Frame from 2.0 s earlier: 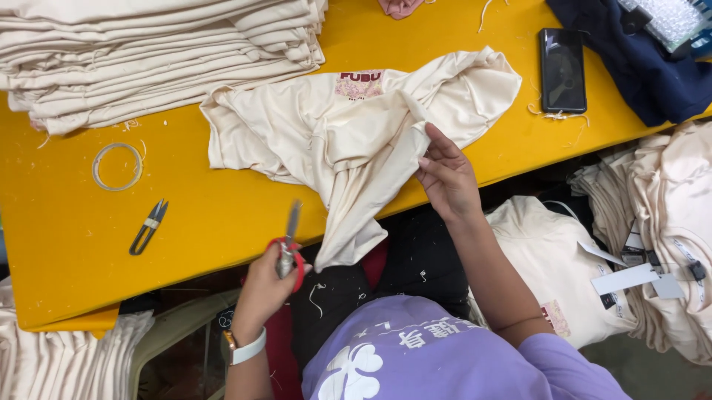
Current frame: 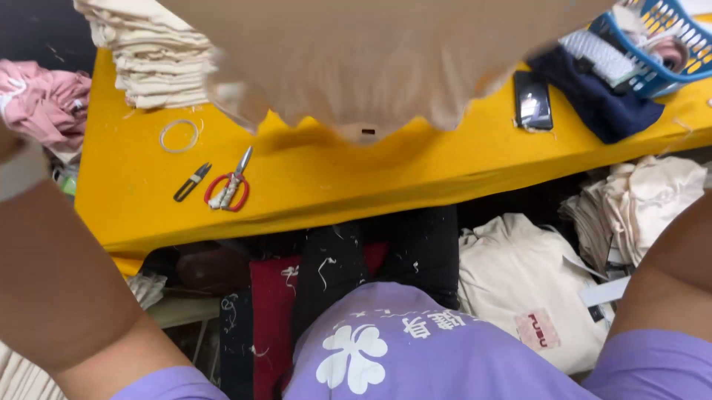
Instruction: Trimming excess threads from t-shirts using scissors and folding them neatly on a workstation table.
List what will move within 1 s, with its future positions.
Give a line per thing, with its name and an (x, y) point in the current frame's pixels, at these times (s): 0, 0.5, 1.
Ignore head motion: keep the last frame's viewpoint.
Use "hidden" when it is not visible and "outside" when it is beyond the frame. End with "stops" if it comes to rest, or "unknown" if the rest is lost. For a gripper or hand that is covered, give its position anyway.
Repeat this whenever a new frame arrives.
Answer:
cream FUBU t-shirt: (367, 61) (356, 15) outside

